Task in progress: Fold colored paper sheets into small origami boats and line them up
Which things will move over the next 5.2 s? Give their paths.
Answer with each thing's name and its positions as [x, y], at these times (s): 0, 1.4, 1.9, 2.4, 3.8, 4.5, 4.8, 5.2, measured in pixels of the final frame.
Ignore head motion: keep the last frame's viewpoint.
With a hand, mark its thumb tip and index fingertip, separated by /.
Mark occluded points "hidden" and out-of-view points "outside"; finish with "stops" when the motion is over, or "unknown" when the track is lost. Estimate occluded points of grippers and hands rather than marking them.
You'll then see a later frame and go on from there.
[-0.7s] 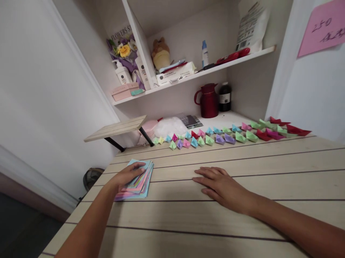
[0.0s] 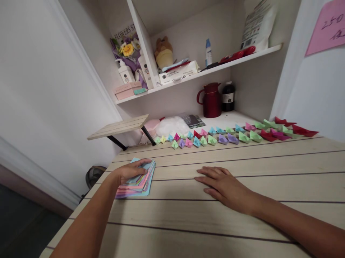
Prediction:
left hand: [149, 172]/[153, 164] [139, 163]/[140, 161] [139, 187]/[142, 181] [136, 190]/[138, 172] [136, 186]/[139, 173] [125, 201]/[134, 189] [127, 201]/[137, 186] [128, 202]/[138, 187]

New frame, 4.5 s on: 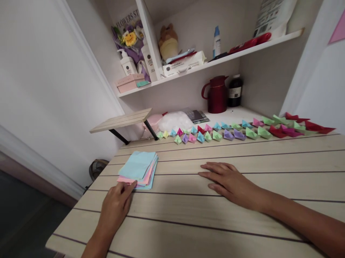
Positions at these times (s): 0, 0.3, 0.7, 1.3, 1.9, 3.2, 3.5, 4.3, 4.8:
light blue paper sheet: [137, 165] [137, 165] [137, 165] [134, 163] [138, 155] [223, 175] [208, 159] [223, 160] [216, 167]
left hand: [127, 193]/[137, 182] [130, 194]/[140, 180] [131, 194]/[141, 180] [130, 187]/[141, 176] [136, 169]/[147, 160] [213, 167]/[199, 155] [201, 159]/[193, 152] [193, 154]/[197, 152] [211, 166]/[210, 173]
right hand: [211, 186]/[199, 175] [210, 187]/[199, 175] [210, 187]/[199, 176] [210, 187]/[199, 176] [212, 186]/[198, 172] [227, 158]/[228, 141] [234, 152]/[225, 158] [227, 162]/[222, 156] [223, 162]/[223, 160]

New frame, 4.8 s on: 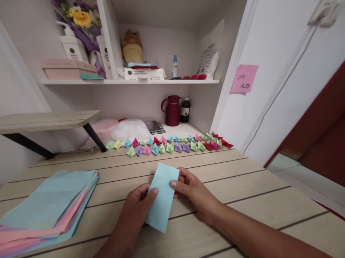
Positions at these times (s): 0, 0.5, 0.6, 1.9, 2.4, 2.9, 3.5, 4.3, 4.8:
light blue paper sheet: [162, 196] [165, 207] [163, 203] [163, 187] [165, 186] [165, 184] [168, 181] [183, 190] [178, 189]
left hand: [160, 188]/[159, 195] [164, 196]/[160, 206] [158, 192]/[157, 194] [152, 201]/[170, 189] [158, 201]/[171, 198] [161, 201]/[172, 195] [162, 193]/[165, 191] [157, 196]/[168, 187] [167, 208]/[175, 195]
right hand: [171, 184]/[172, 179] [179, 181]/[173, 157] [179, 187]/[170, 189] [171, 182]/[174, 177] [176, 170]/[179, 174] [176, 180]/[175, 169] [177, 171]/[174, 171] [180, 186]/[182, 186] [180, 174]/[175, 175]

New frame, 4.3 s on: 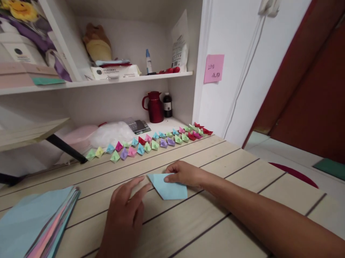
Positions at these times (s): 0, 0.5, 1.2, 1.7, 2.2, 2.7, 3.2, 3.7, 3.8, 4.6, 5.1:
light blue paper sheet: [169, 186] [164, 187] [154, 185] [153, 186] [153, 183] [152, 186] [152, 187] [153, 185] [150, 179] [145, 175] [145, 182]
left hand: [141, 200]/[152, 187] [155, 207]/[162, 193] [147, 213]/[157, 196] [141, 212]/[154, 195] [141, 210]/[158, 195] [146, 212]/[158, 198] [149, 212]/[159, 200] [137, 201]/[145, 185] [130, 190]/[129, 181] [146, 191]/[147, 193] [141, 189]/[142, 191]
right hand: [165, 183]/[168, 182] [163, 171]/[160, 173] [167, 186]/[163, 186] [159, 185]/[163, 179] [173, 164]/[172, 159] [168, 169]/[165, 167] [155, 171]/[158, 179] [159, 185]/[164, 182] [155, 181]/[163, 179] [154, 184]/[161, 185] [153, 187]/[158, 188]

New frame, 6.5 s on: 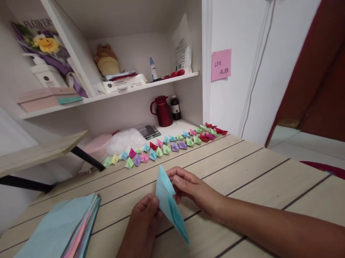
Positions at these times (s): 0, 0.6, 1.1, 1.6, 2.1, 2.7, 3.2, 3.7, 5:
light blue paper sheet: [169, 203] [169, 199] [176, 199] [176, 203] [178, 206] stops
left hand: [160, 196]/[163, 203] [158, 194]/[162, 201] [163, 196]/[165, 198] [161, 201]/[160, 187] [161, 208]/[175, 199] [168, 210]/[175, 201] [172, 210]/[175, 200] [166, 210]/[171, 209] [169, 214]/[169, 211]
right hand: [174, 177]/[168, 182] [176, 206]/[163, 182] [173, 203]/[172, 186] [181, 191]/[178, 185] [185, 195]/[177, 195] [185, 199]/[176, 201] [189, 203]/[178, 200] [189, 202]/[181, 202] [183, 201]/[185, 197]

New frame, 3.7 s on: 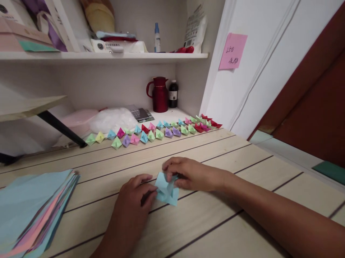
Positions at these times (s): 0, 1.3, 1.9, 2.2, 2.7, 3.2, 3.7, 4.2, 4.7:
light blue paper sheet: [167, 189] [167, 189] [166, 189] [169, 189] [170, 186] [168, 187] [164, 201] [160, 199] [155, 186]
left hand: [152, 192]/[158, 191] [155, 195]/[155, 192] [153, 193]/[151, 185] [163, 206]/[173, 183] [163, 215]/[167, 187] [163, 214]/[168, 188] [153, 194]/[151, 181] [149, 186]/[149, 190] [144, 181]/[143, 183]
right hand: [177, 185]/[169, 185] [171, 184]/[174, 180] [165, 180]/[171, 176] [167, 177]/[170, 171] [173, 178]/[178, 169] [168, 172]/[168, 167] [166, 189]/[166, 186] [157, 197]/[155, 174] [162, 183]/[154, 177]

